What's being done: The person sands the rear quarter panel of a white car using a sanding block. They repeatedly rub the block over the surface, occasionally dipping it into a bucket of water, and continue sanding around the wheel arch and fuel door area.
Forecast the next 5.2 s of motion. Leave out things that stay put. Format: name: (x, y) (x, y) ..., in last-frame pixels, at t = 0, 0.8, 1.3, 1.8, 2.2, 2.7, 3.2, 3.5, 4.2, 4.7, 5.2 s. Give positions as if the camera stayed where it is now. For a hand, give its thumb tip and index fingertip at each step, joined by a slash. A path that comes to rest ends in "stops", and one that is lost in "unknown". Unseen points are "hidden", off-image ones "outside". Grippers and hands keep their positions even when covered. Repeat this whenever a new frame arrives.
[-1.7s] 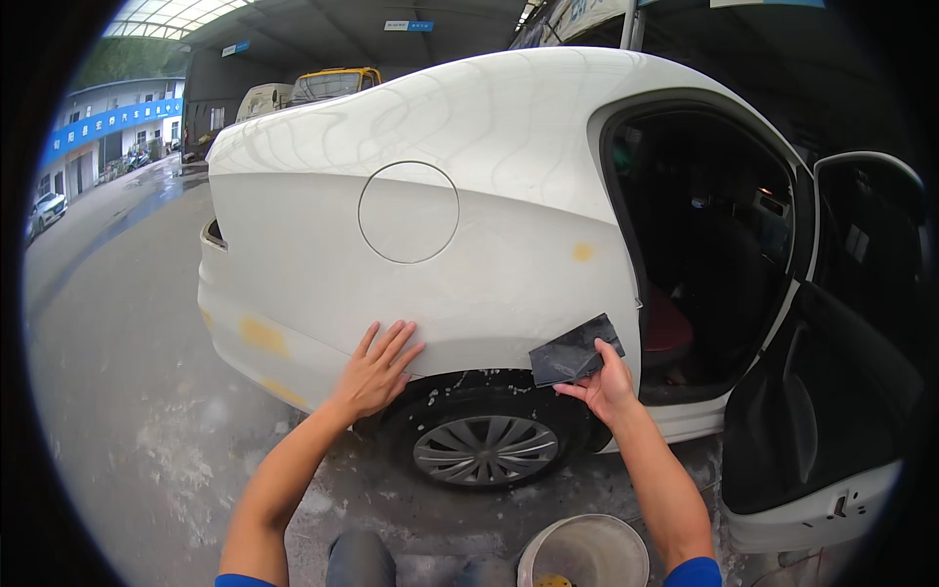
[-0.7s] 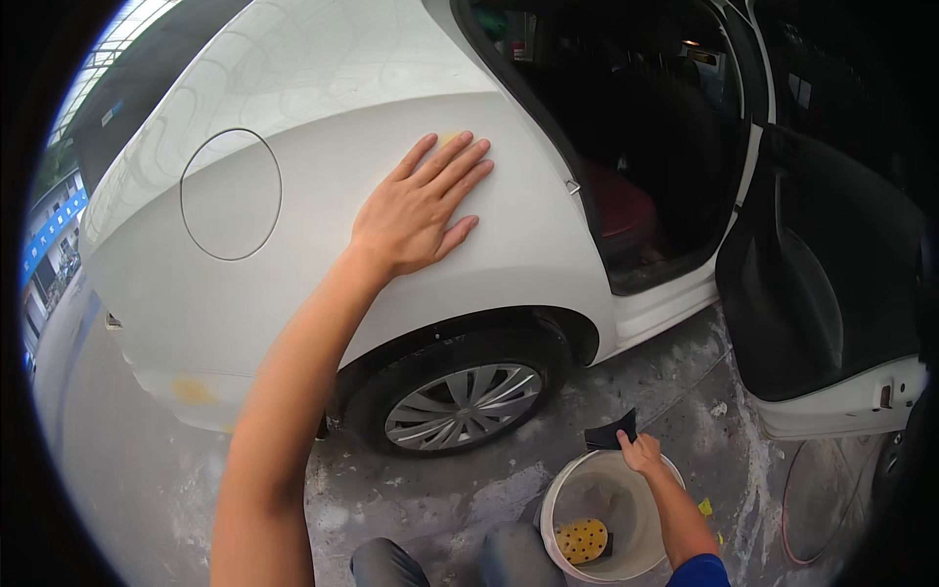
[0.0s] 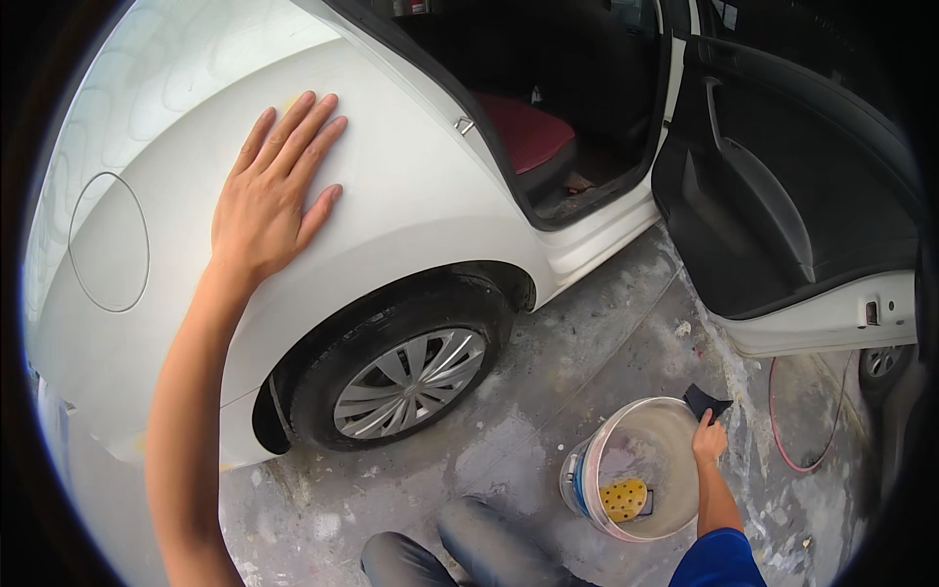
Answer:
black sandpaper sheet: (706, 402) (541, 335) (520, 268) (526, 270) (529, 270) (533, 278) (511, 257) (546, 281) (551, 288) (503, 244) (485, 239)
left hand: (331, 179)/(344, 111) (317, 205)/(338, 133) (299, 205)/(311, 125) (296, 209)/(307, 124) (298, 209)/(305, 121) (280, 196)/(292, 110) (285, 203)/(297, 119) (301, 204)/(317, 121) (302, 206)/(315, 119) (269, 190)/(276, 101) (276, 195)/(287, 108)
right hand: (707, 408)/(709, 426) (537, 333)/(544, 323) (495, 269)/(549, 263) (497, 270)/(545, 259) (495, 267)/(549, 254) (520, 276)/(547, 274) (505, 259)/(537, 264) (539, 269)/(547, 279) (551, 278)/(553, 285) (493, 251)/(537, 245) (459, 257)/(521, 229)

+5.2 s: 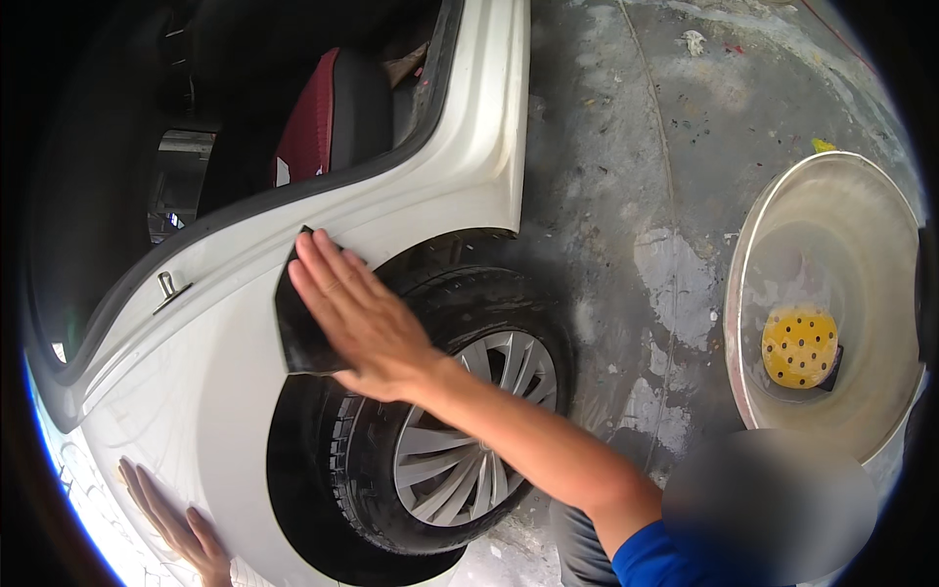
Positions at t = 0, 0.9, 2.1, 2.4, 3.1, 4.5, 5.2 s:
black sandpaper sheet: (304, 316) (339, 327) (479, 209) (483, 201) (491, 206) (477, 220) (500, 213)
right hand: (313, 358)/(319, 247) (353, 365)/(346, 275) (454, 212)/(487, 190) (462, 201)/(494, 181) (475, 209)/(505, 191) (468, 212)/(493, 189) (492, 224)/(507, 183)

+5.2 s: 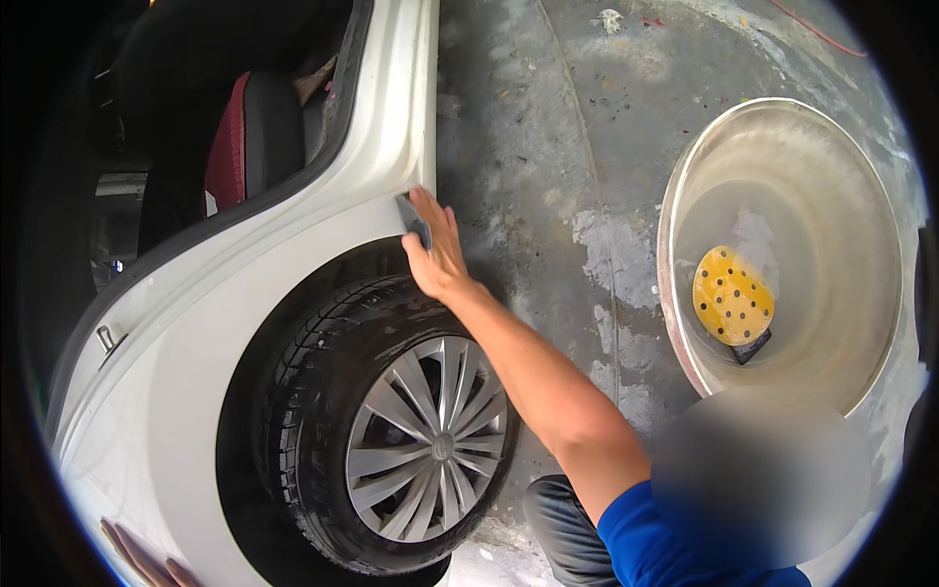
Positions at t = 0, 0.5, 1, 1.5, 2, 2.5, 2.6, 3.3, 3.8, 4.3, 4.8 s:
black sandpaper sheet: (414, 219) (414, 188) (412, 199) (381, 212) (337, 237) (403, 182) (397, 189) (398, 188) (415, 242) (417, 217) (409, 234)
right hand: (407, 231)/(418, 187) (409, 206)/(417, 164) (407, 213)/(417, 172) (363, 227)/(394, 184) (317, 253)/(359, 204) (380, 194)/(408, 172) (382, 189)/(410, 169) (374, 185)/(414, 168) (396, 242)/(420, 212) (406, 226)/(422, 190) (394, 233)/(417, 207)

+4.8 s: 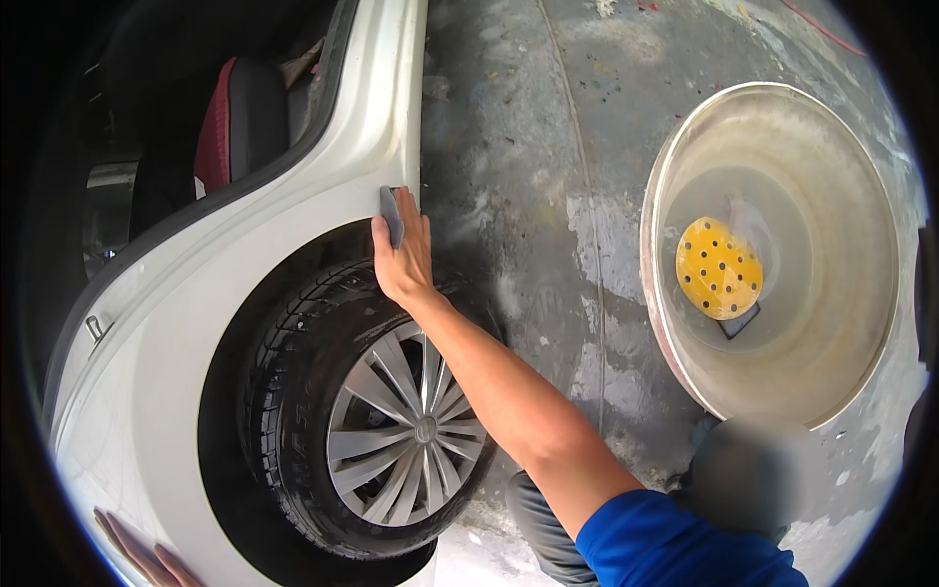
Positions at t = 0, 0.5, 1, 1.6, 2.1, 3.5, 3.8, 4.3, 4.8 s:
black sandpaper sheet: (392, 216) (396, 191) (398, 167) (394, 198) (319, 234) (177, 370) (350, 229) (376, 213) (299, 235)
right hand: (377, 215)/(401, 189) (395, 207)/(409, 161) (395, 190)/(410, 150) (380, 197)/(401, 174) (314, 239)/(342, 189) (213, 364)/(185, 286) (317, 258)/(343, 191) (359, 213)/(396, 195) (271, 259)/(329, 198)

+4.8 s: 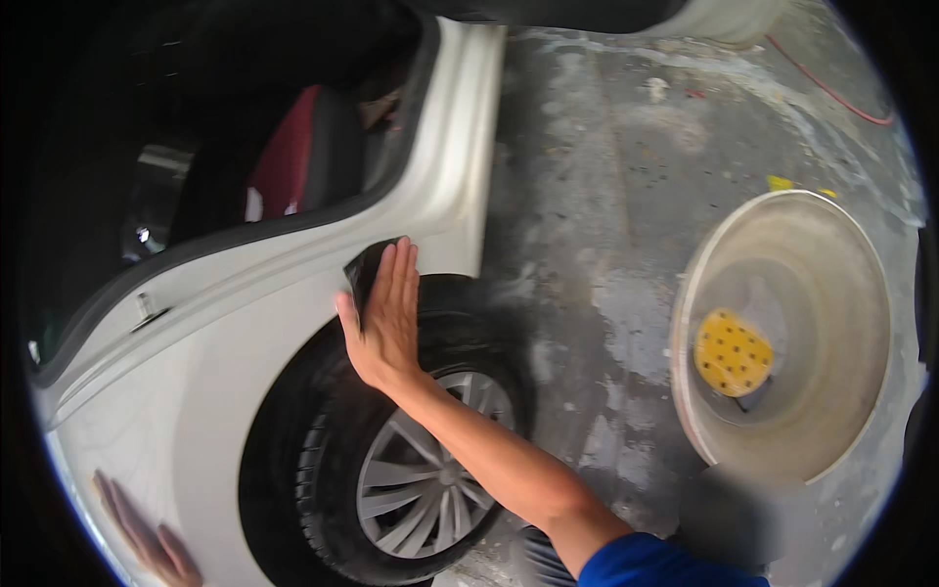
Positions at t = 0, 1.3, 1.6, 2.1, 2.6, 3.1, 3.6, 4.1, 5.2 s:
black sandpaper sheet: (365, 279) (488, 283) (459, 261) outside (282, 481) outside outside (361, 309) (245, 446)
right hand: (337, 295)/(397, 250) (458, 282)/(474, 283) (422, 268)/(411, 282) outside/(269, 574) (257, 500)/(262, 434) outside outside (322, 326)/(334, 319) (230, 462)/(259, 398)

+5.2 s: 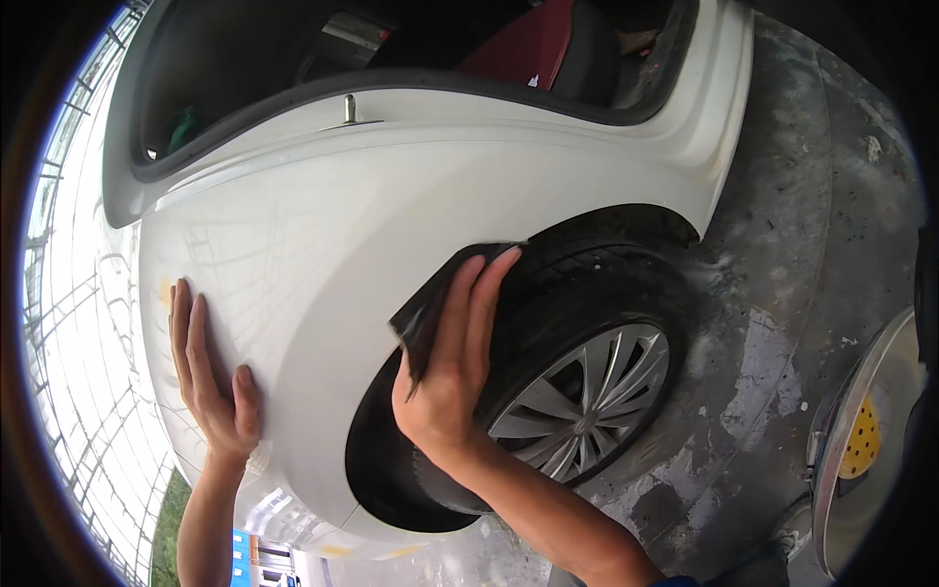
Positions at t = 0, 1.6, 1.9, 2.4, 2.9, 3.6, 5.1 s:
black sandpaper sheet: (433, 305) hidden hidden (905, 378) (506, 153) (862, 407) (709, 261)
left hand: (237, 362)/(197, 295) (256, 338)/(221, 297) (252, 358)/(209, 335) (248, 336)/(200, 303) (304, 424)/(253, 379) (315, 452)/(266, 421) (231, 385)/(198, 345)
right hand: (401, 317)/(480, 257) (846, 423)/(842, 427) (871, 404)/(869, 405) (909, 374)/(900, 372) (468, 107)/(448, 159) (850, 414)/(848, 411) (687, 268)/(688, 261)

